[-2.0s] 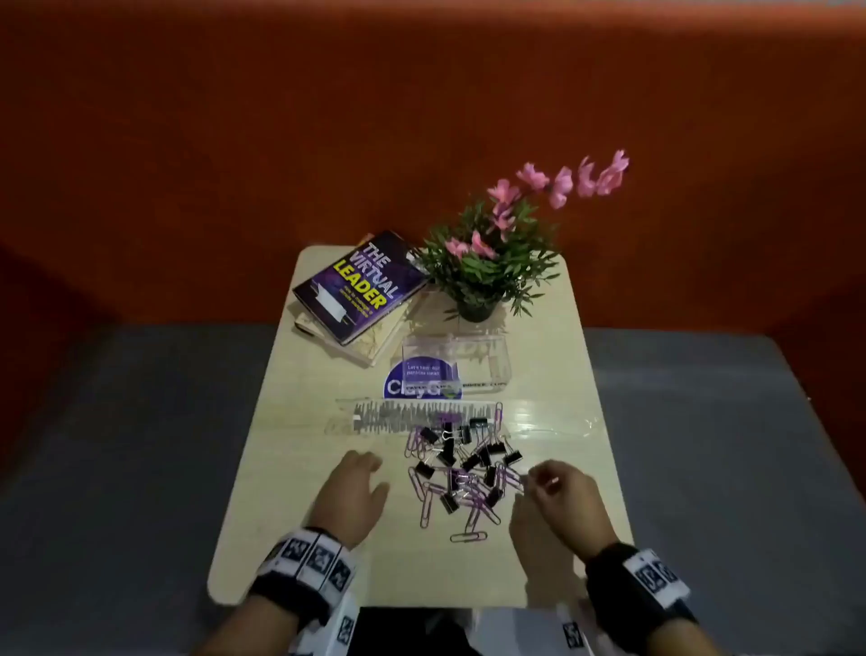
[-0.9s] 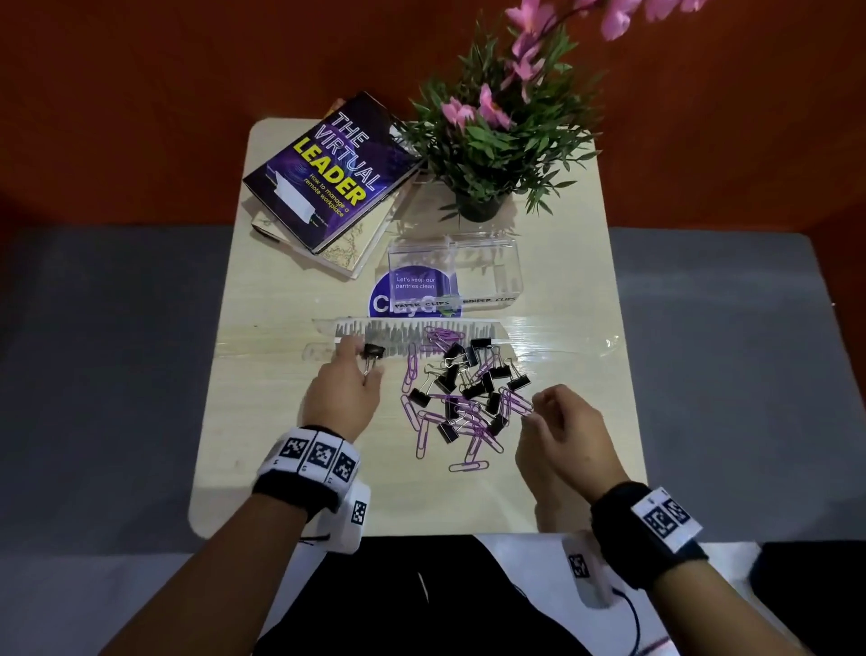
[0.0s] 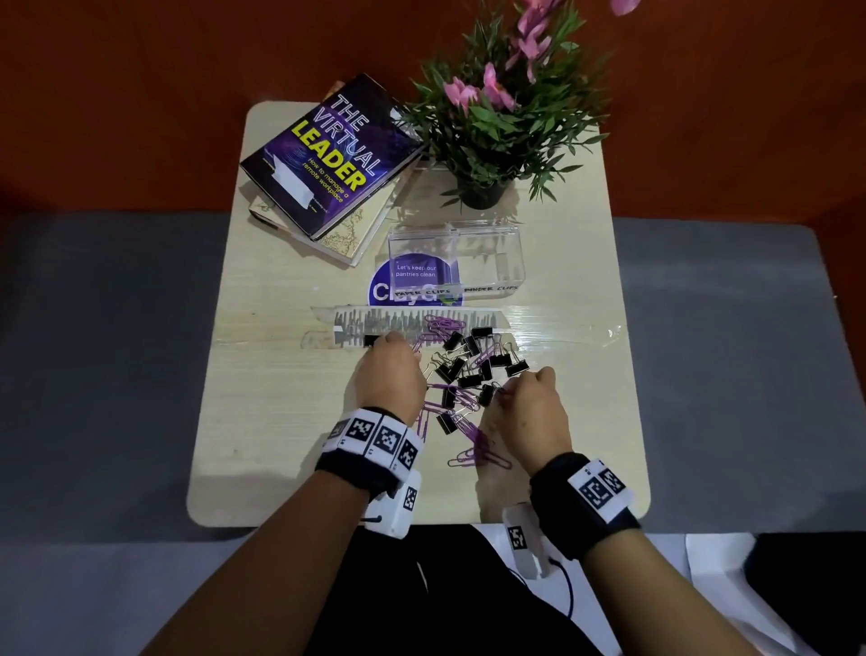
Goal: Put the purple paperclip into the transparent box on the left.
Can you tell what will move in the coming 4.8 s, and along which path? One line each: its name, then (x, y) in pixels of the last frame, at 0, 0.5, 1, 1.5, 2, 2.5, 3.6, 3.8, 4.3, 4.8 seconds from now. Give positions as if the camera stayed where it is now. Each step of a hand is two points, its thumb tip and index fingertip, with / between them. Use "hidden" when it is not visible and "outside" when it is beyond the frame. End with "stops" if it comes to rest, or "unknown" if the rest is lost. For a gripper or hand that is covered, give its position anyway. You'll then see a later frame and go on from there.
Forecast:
bunch of purple paperclips: hidden hidden (474, 454) (469, 424) (505, 374) (424, 209) (425, 272) hidden hidden hidden
left hand: (411, 357)/(400, 352) (423, 263)/(414, 256) (430, 423)/(404, 388) (397, 411)/(408, 393) (395, 402)/(421, 403) (403, 397)/(408, 397) (417, 324)/(406, 324) (407, 324)/(408, 326) (437, 341)/(432, 319) (427, 335)/(423, 337)
right hand: (501, 398)/(506, 401) (463, 251)/(460, 258) (476, 418)/(478, 417) (477, 434)/(480, 426) (505, 379)/(500, 377) (424, 217)/(417, 213) (542, 395)/(546, 401) (533, 353)/(513, 336) (514, 364)/(496, 358) (486, 309)/(471, 301)

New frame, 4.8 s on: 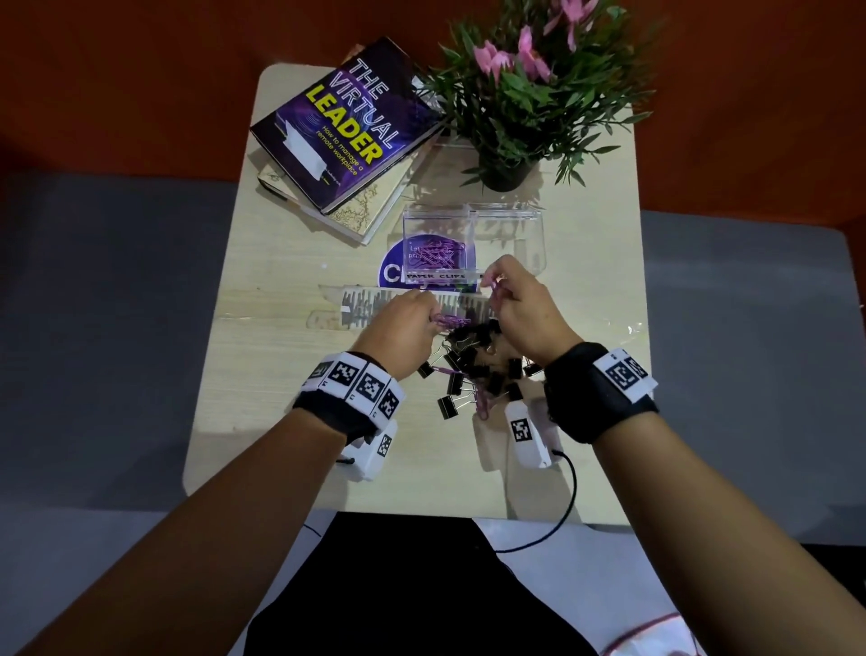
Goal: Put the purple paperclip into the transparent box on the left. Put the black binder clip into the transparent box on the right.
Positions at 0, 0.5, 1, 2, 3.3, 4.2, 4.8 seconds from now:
black binder clip: (380, 330) (380, 330) (380, 330) (380, 330) (489, 258) hidden hidden
black binder clip: (536, 361) (536, 361) (536, 361) hidden (558, 294) hidden hidden
black binder clip: hidden hidden hidden hidden hidden (460, 334) (514, 234)
bunch of black binder clips: hidden hidden hidden hidden hidden (502, 356) (570, 280)
bunch of purple paperclips: (449, 322) (436, 228) (437, 252) hidden hidden hidden hidden
purple paperclip: (497, 288) (461, 222) hidden hidden hidden hidden hidden
left hand: (437, 321)/(434, 322) (424, 224)/(419, 225) (452, 377)/(450, 372) (413, 355)/(381, 297) (494, 269)/(503, 258) (473, 344)/(475, 336) (519, 247)/(519, 219)
right hand: (503, 297)/(487, 288) (465, 228)/(441, 199) (477, 406)/(489, 404) (534, 340)/(539, 311) (539, 299)/(538, 294) (483, 367)/(493, 350) (548, 283)/(569, 269)

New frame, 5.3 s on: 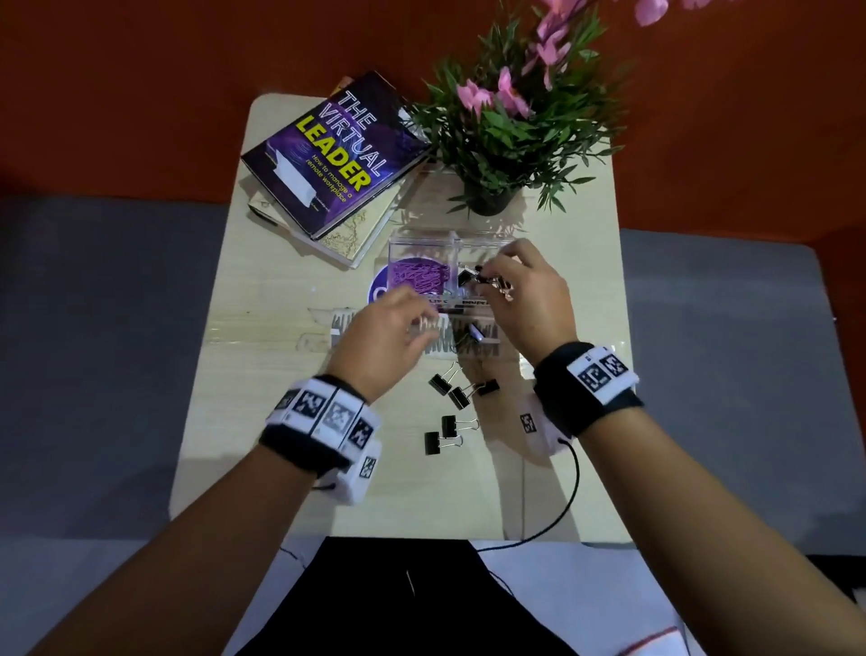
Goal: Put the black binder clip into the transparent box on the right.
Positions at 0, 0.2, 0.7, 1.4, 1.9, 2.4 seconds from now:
black binder clip: hidden hidden hidden (479, 395) (524, 276) hidden
left hand: (436, 335)/(437, 320) (468, 465)/(460, 366) (454, 434)/(461, 398) (453, 397)/(446, 376) (436, 382)/(431, 390) (471, 266)/(466, 272)
right hand: (480, 285)/(484, 283) (481, 358)/(458, 336) (493, 408)/(482, 399) (501, 403)/(498, 396) (515, 276)/(516, 275) (463, 401)/(458, 388)

